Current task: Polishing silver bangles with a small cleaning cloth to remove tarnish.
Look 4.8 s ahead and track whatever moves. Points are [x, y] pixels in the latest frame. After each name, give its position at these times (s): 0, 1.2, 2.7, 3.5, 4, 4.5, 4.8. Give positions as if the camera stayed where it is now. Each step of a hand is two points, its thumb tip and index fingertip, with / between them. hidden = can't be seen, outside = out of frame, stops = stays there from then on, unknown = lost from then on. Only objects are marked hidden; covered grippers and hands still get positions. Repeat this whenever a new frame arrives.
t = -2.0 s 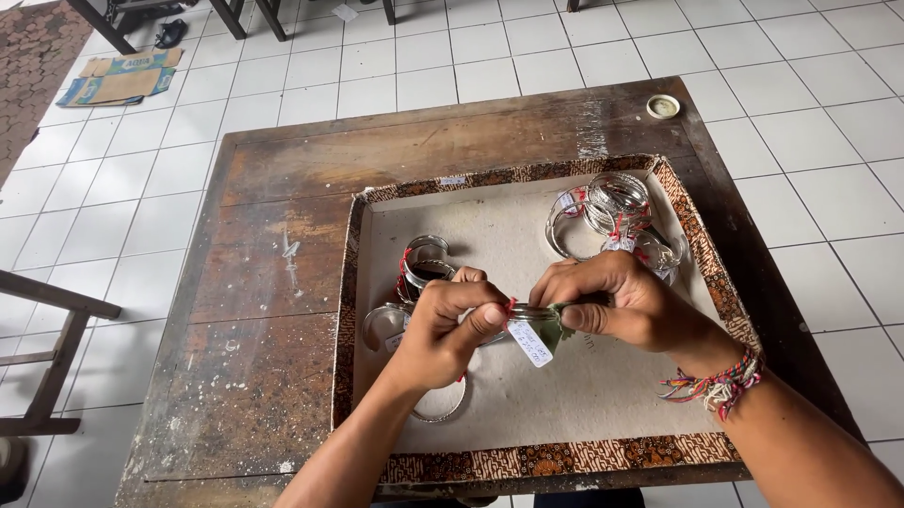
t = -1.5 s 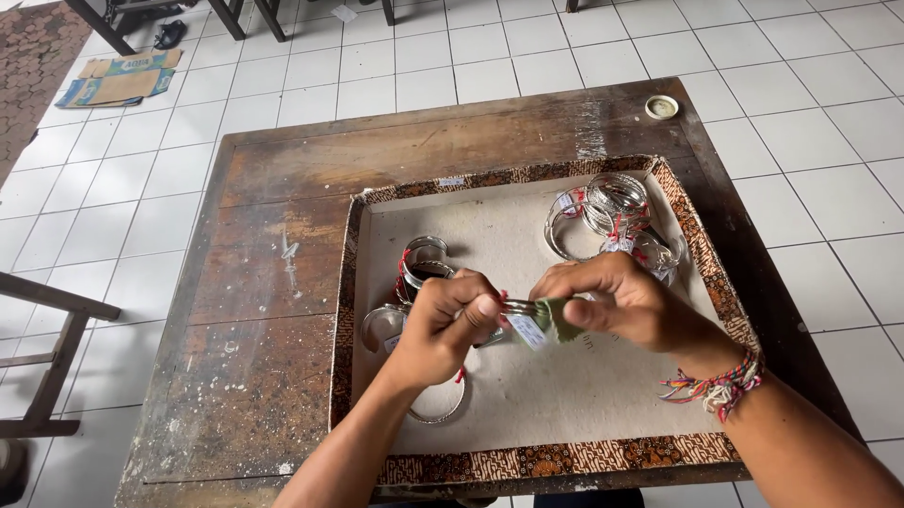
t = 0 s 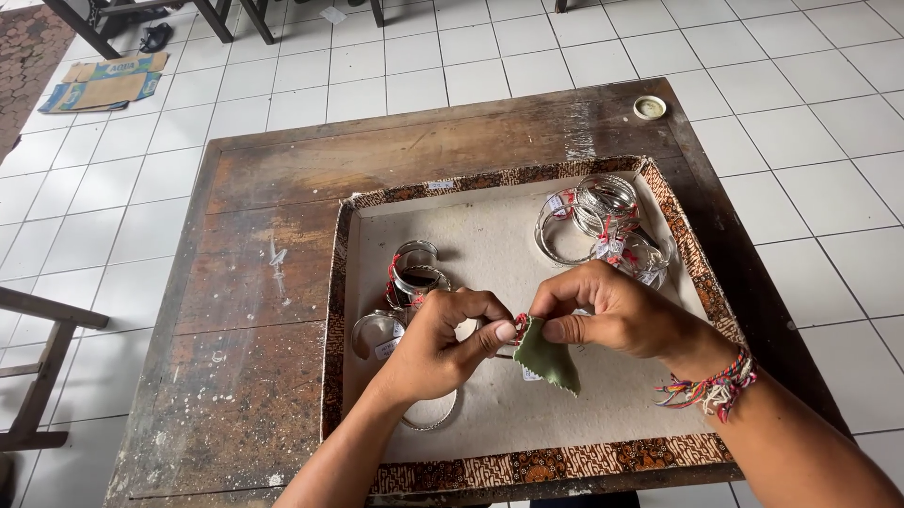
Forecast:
bundle of silver bangles tied with red string: [508, 333] [513, 321] [521, 324] [521, 328] [521, 329] [521, 319] [515, 316]
small green polishing cloth: [545, 356] [539, 342] [560, 341] [570, 344] [554, 341] [556, 337] [543, 349]
left hand: [522, 324]/[511, 346] [515, 315]/[510, 342] [505, 320]/[500, 348] [498, 320]/[507, 349] [521, 332]/[515, 350] [513, 324]/[506, 354] [522, 333]/[510, 355]
right hand: [532, 336]/[529, 351] [519, 321]/[528, 340] [546, 328]/[558, 352] [563, 323]/[569, 352] [537, 325]/[550, 355] [540, 321]/[555, 346] [520, 329]/[548, 350]

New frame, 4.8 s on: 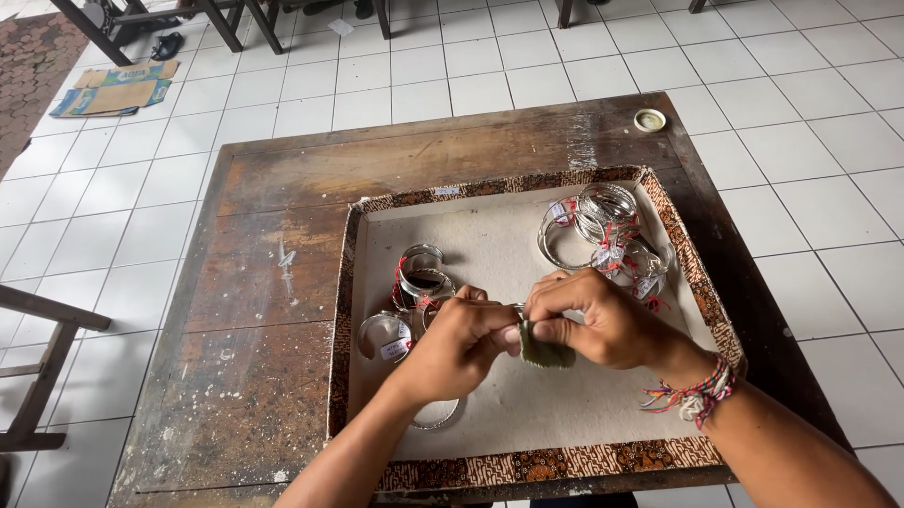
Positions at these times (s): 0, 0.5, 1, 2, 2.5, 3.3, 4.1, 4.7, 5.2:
bundle of silver bangles tied with red string: [517, 316] [520, 339] [524, 348] [520, 350] [512, 334] [518, 327] [487, 302] [515, 327] [517, 323]
small green polishing cloth: [544, 347] [562, 361] [565, 369] [571, 368] [545, 360] [559, 339] [554, 321] [552, 356] [553, 351]
left hand: [524, 332]/[512, 354] [503, 339]/[500, 367] [513, 355]/[499, 384] [500, 358]/[499, 387] [498, 328]/[498, 350] [500, 329]/[505, 367] [450, 294]/[463, 338] [484, 322]/[493, 355] [490, 321]/[495, 355]
right hand: [522, 328]/[549, 349] [552, 346]/[555, 366] [550, 350]/[559, 376] [553, 348]/[556, 373] [542, 352]/[550, 365] [560, 337]/[558, 339] [577, 286]/[526, 297] [554, 345]/[544, 339] [553, 339]/[548, 332]

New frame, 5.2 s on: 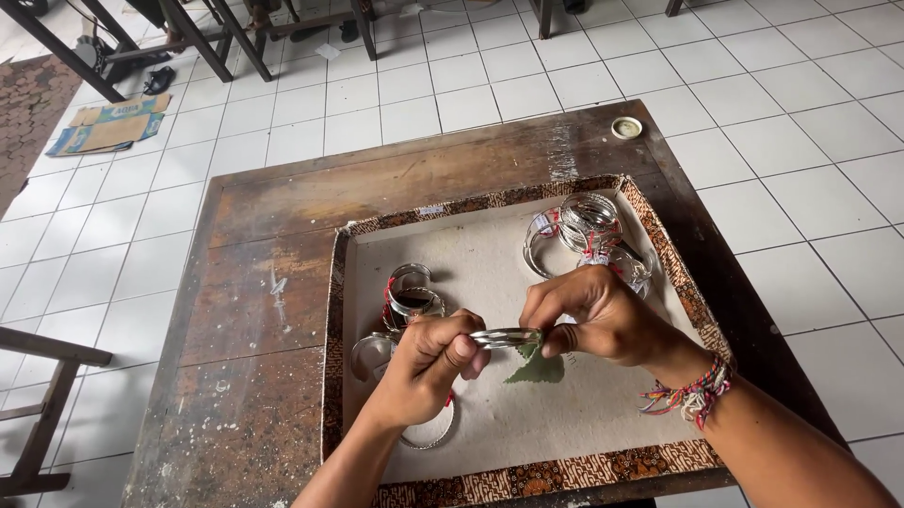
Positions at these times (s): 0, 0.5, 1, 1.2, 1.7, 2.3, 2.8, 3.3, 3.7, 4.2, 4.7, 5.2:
bundle of silver bangles tied with red string: [499, 339] [505, 339] [500, 343] [493, 358] [500, 332] [500, 357] [505, 337] [510, 343] [498, 314] [524, 337] [519, 333] [537, 344]
small green polishing cloth: [537, 364] [529, 364] [532, 374] [536, 385] [530, 357] [542, 383] [541, 366] [549, 366] [528, 319] [511, 304] [512, 307] [500, 318]
left hand: [470, 339]/[480, 371] [494, 344]/[474, 368] [483, 348]/[481, 378] [454, 358]/[468, 388] [492, 338]/[470, 365] [474, 363]/[482, 389] [489, 346]/[488, 368] [489, 348]/[490, 380] [479, 341]/[498, 368] [530, 376]/[545, 393] [524, 366]/[545, 393] [530, 382]/[540, 399]
right hand: [536, 353]/[531, 345] [519, 358]/[526, 350] [524, 351]/[521, 353] [529, 371]/[523, 370] [517, 336]/[521, 343] [521, 358]/[530, 376] [523, 344]/[536, 360] [538, 346]/[545, 357] [532, 297]/[514, 297] [535, 290]/[526, 280] [518, 299]/[527, 285] [497, 323]/[503, 327]

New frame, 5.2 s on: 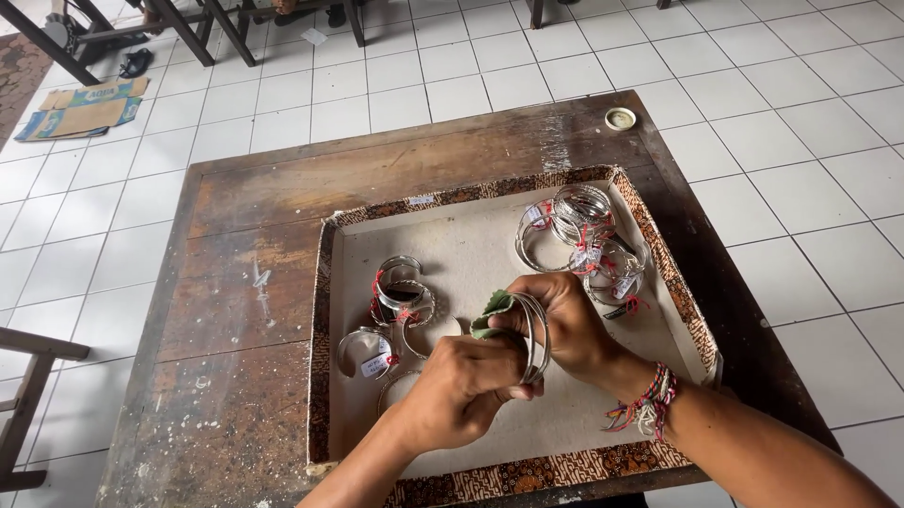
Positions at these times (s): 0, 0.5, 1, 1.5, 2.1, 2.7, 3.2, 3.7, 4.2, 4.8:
bundle of silver bangles tied with red string: [531, 339] [506, 335] [518, 329] [512, 327] [503, 348] [489, 322] [489, 335] [505, 317] [519, 327] [502, 330]
small green polishing cloth: [493, 312] [503, 306] [500, 307] [500, 299] [495, 313] [491, 294] [477, 295] [494, 295] [492, 301] [503, 300]
left hand: [525, 378]/[535, 396] [512, 355]/[528, 382] [527, 362]/[531, 390] [517, 359]/[521, 386] [515, 353]/[523, 378] [492, 329]/[511, 356] [505, 345]/[517, 372] [503, 355]/[519, 374] [515, 371]/[516, 389] [523, 363]/[530, 371]
right hand: [490, 318]/[496, 322] [510, 312]/[511, 298] [510, 296]/[509, 282] [521, 288]/[514, 273] [519, 315]/[502, 301] [502, 303]/[489, 273] [491, 345]/[484, 312] [502, 288]/[500, 288] [496, 298]/[490, 297] [514, 293]/[513, 293]

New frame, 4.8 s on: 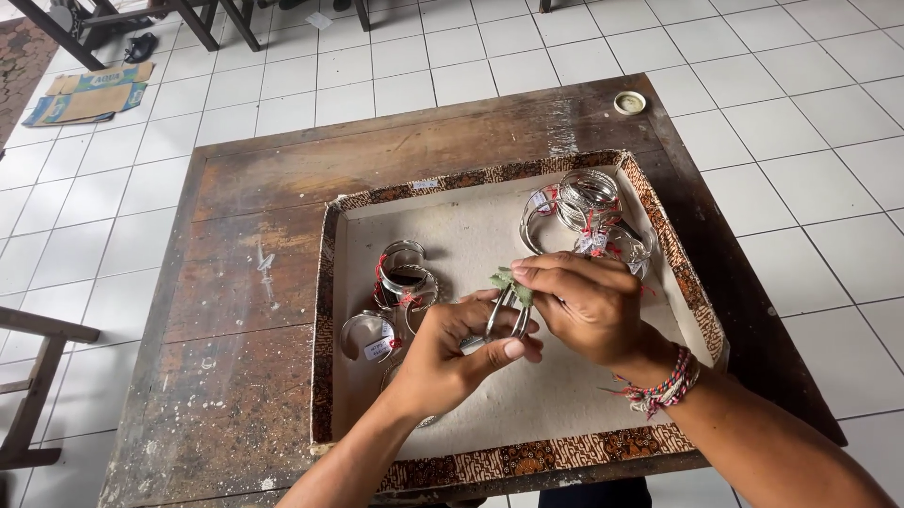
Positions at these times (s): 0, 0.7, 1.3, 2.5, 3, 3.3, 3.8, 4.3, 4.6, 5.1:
bundle of silver bangles tied with red string: [508, 315] [513, 325] [513, 313] [515, 310] [486, 339] [515, 324] [517, 303] [514, 309] stops
left hand: [529, 347]/[536, 355] [523, 347]/[527, 370] [521, 344]/[537, 347] [516, 323]/[525, 348] [520, 329]/[522, 350] [518, 327]/[522, 350] [529, 330]/[527, 336] [527, 332]/[525, 345] [513, 318]/[523, 336] [529, 337]/[528, 341]
right hand: [521, 278]/[520, 277] [516, 293]/[510, 284] [525, 275]/[514, 266] [532, 273]/[510, 263] [526, 296]/[503, 297] [523, 288]/[509, 282] [527, 260]/[515, 256] [516, 267]/[501, 264] stops

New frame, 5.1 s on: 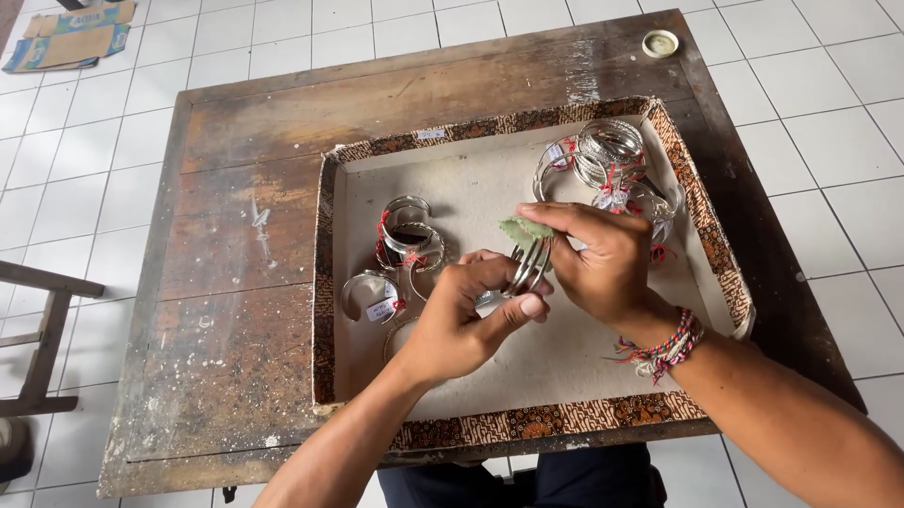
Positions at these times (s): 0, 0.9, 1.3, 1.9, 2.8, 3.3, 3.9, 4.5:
bundle of silver bangles tied with red string: [527, 267] [518, 263] [521, 261] [530, 262] [511, 265] [477, 256] [504, 274] [510, 281]
small green polishing cloth: [525, 231] [516, 235] [521, 242] [523, 239] [520, 236] [516, 271] [543, 293] [549, 305]
left hand: [548, 299]/[545, 304] [534, 282]/[532, 298] [534, 284]/[535, 303] [541, 298]/[548, 312] [518, 279]/[525, 300] [457, 229]/[472, 259] [492, 254]/[496, 287] [509, 269]/[503, 296]
right hand: [535, 218]/[523, 215] [522, 221]/[514, 213] [533, 222]/[515, 216] [535, 222]/[522, 214] [533, 229]/[519, 221] [542, 223]/[506, 241] [516, 257]/[518, 283] [522, 287]/[526, 300]

